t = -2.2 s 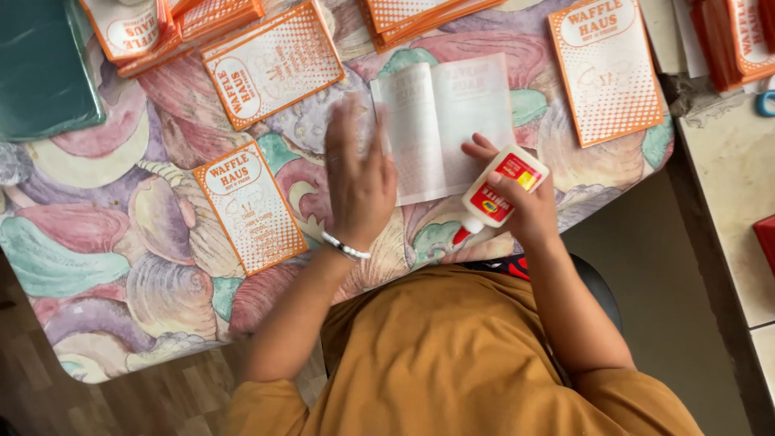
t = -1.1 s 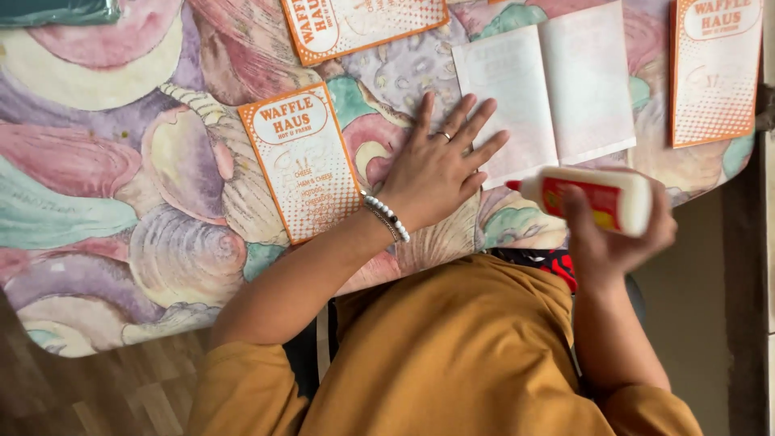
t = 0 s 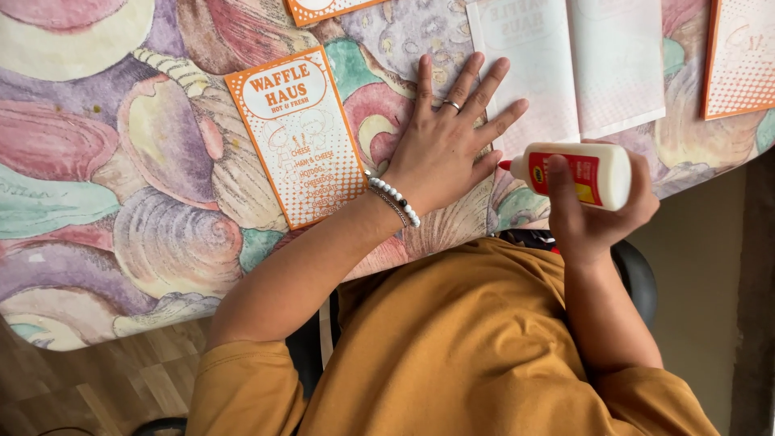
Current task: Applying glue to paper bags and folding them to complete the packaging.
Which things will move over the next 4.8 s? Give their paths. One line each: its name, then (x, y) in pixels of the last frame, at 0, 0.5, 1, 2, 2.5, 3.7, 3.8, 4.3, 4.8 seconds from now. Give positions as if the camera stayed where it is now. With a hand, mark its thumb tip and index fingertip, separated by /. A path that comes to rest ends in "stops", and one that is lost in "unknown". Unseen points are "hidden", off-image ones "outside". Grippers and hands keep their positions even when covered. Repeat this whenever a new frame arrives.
white glue bottle with red tip: (573, 173) (583, 173) (612, 170) (581, 174) (622, 165) (684, 149) (699, 145) outside outside
orange and white Waffle Haus paper bag: (569, 67) (570, 70) (569, 71) (571, 78) (573, 79) (586, 74) (586, 71) (569, 72) (558, 87)
left hand: (505, 156)/(528, 103) (503, 158)/(527, 103) (502, 155)/(528, 105) (504, 157)/(529, 103) (502, 156)/(530, 103) (513, 117)/(545, 91) (513, 120)/(541, 92) (511, 150)/(535, 112) (528, 150)/(569, 131)
right hand: (562, 153)/(603, 155) (577, 152)/(626, 152) (610, 146)/(661, 155) (572, 154)/(615, 152) (617, 142)/(677, 148) (683, 127)/(703, 137) (695, 125)/(718, 136) outside outside

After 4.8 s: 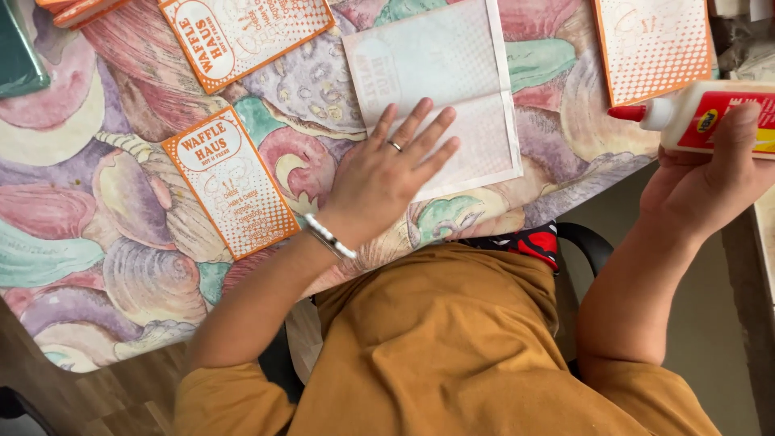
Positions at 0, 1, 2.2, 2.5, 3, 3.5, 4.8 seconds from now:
white glue bottle with red tip: (722, 120) (531, 204) (559, 199) (588, 180) (644, 145) (646, 153) (620, 41)
left hand: (421, 164)/(454, 141) (438, 201)/(450, 139) stops
right hand: (749, 107)/(735, 106) (485, 192)/(521, 184) (529, 181)/(591, 179) (550, 169)/(618, 170) (614, 134)/(681, 145) (614, 138)/(682, 149) (580, 28)/(667, 2)

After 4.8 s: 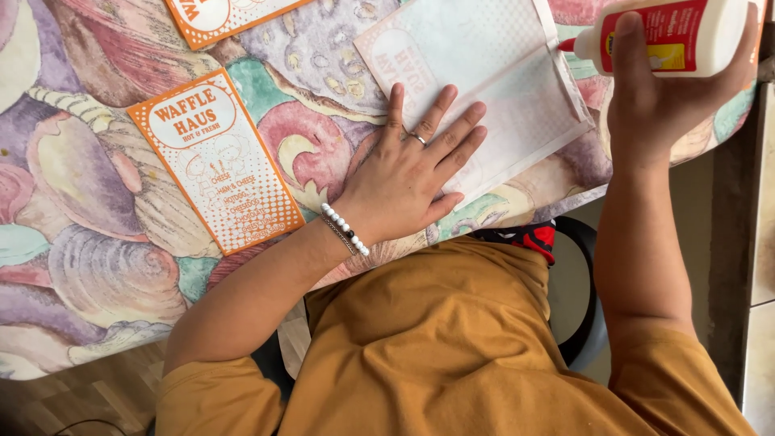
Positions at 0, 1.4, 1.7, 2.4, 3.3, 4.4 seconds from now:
white glue bottle with red tip: (661, 36) hidden outside stops
orange and white Waffle Haus paper bag: (478, 92) (539, 128) (566, 139) (552, 162) (585, 240) (595, 237)
left hand: (461, 198)/(486, 130) (453, 133)/(495, 110) (529, 264)/(522, 173) (507, 183)/(496, 149) (547, 212)/(541, 203) (548, 228)/(557, 208)

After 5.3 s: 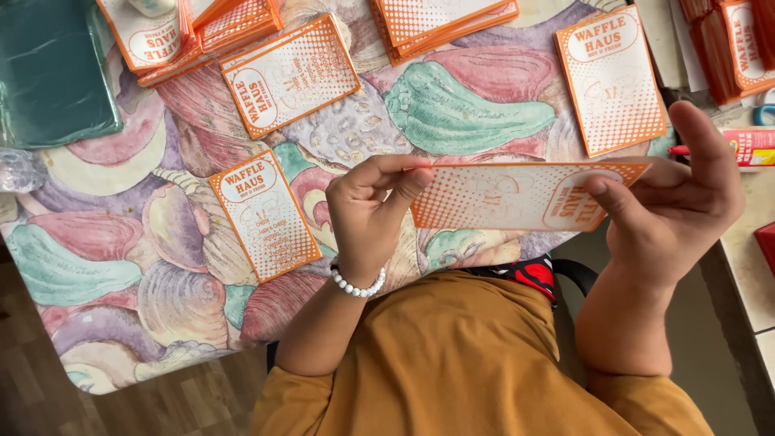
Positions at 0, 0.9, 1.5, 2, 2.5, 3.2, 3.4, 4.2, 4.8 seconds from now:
orange and white Waffle Haus paper bag: (521, 195) (528, 189) (490, 174) (469, 171) (474, 169) (474, 168) (494, 187) (631, 74) (625, 78)
orange and white Waffle Haus paper bag: (264, 216) (264, 216) (264, 216) (264, 216) (264, 216) (264, 216) (264, 216) (259, 212) (289, 205)
left hand: (426, 172)/(422, 165) (431, 178)/(430, 171) (414, 169)/(391, 130) (458, 214)/(439, 168) (448, 206)/(438, 166) (450, 204)/(438, 169) (476, 233)/(451, 195) (312, 205)/(293, 188) (292, 205)/(280, 176)
right hand: (592, 179)/(688, 115) (633, 172)/(729, 110) (548, 121)/(559, 109) (449, 174)/(447, 141) (508, 151)/(500, 123) (558, 135)/(550, 115) (524, 229)/(593, 175) (677, 91)/(740, 18) (582, 161)/(607, 129)

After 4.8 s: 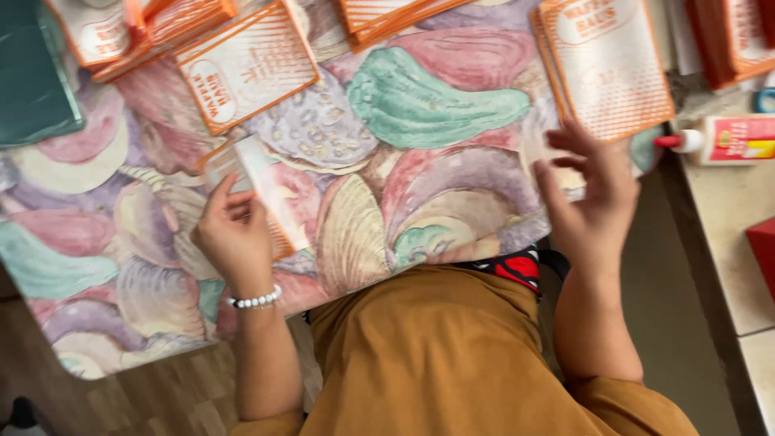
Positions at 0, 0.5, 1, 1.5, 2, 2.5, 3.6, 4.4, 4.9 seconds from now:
white glue bottle with red tip: (729, 140) (729, 140) (729, 140) (729, 140) (729, 140) (729, 140) (729, 140) (746, 146) (595, 172)
orange and white Waffle Haus paper bag: (257, 200) (349, 135) (393, 141) (410, 138) (425, 118) (407, 130) (430, 115) (417, 120) (411, 118)
left hand: (252, 203)/(236, 175) (297, 191)/(275, 154) (360, 178)/(347, 155) (391, 160)/(377, 125) (370, 177)/(356, 148) (379, 155)/(423, 139) (366, 176)/(377, 175) (384, 201)/(393, 149) (387, 193)/(379, 130)
right hand: (543, 159)/(568, 125) (537, 155)/(558, 133) (596, 155)/(579, 151) (622, 170)/(608, 155) (597, 172)/(582, 153) (415, 201)/(386, 181) (561, 150)/(557, 124) (774, 132)/(771, 124) (578, 239)/(560, 195)

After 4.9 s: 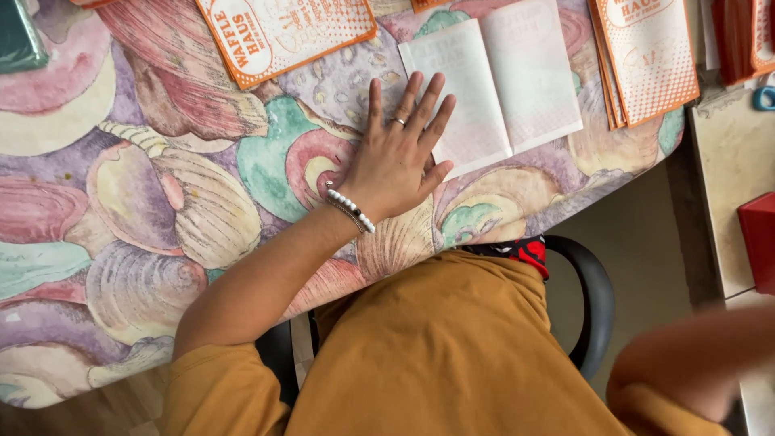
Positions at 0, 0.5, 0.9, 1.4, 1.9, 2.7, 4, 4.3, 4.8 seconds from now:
white glue bottle with red tip: (645, 152) (514, 172) (526, 171) (507, 179) (534, 174) (545, 174) (587, 156) (664, 165) (685, 158)
orange and white Waffle Haus paper bag: (492, 87) (490, 87) (491, 92) (493, 98) (492, 99) (493, 104) (497, 105) (490, 105) (473, 120)
left hand: (456, 167)/(454, 98) (450, 166)/(454, 106) (448, 169)/(452, 101) (448, 170)/(447, 100) (447, 169)/(445, 98) (449, 169)/(445, 98) (448, 167)/(450, 99) (454, 166)/(456, 126) (484, 192)/(486, 150)
right hand: (658, 210)/(635, 170) (499, 165)/(539, 155) (510, 164)/(563, 153) (493, 171)/(548, 161) (524, 164)/(586, 167) (537, 162)/(597, 167) (584, 137)/(635, 139) (693, 183)/(680, 202) (711, 156)/(681, 164)

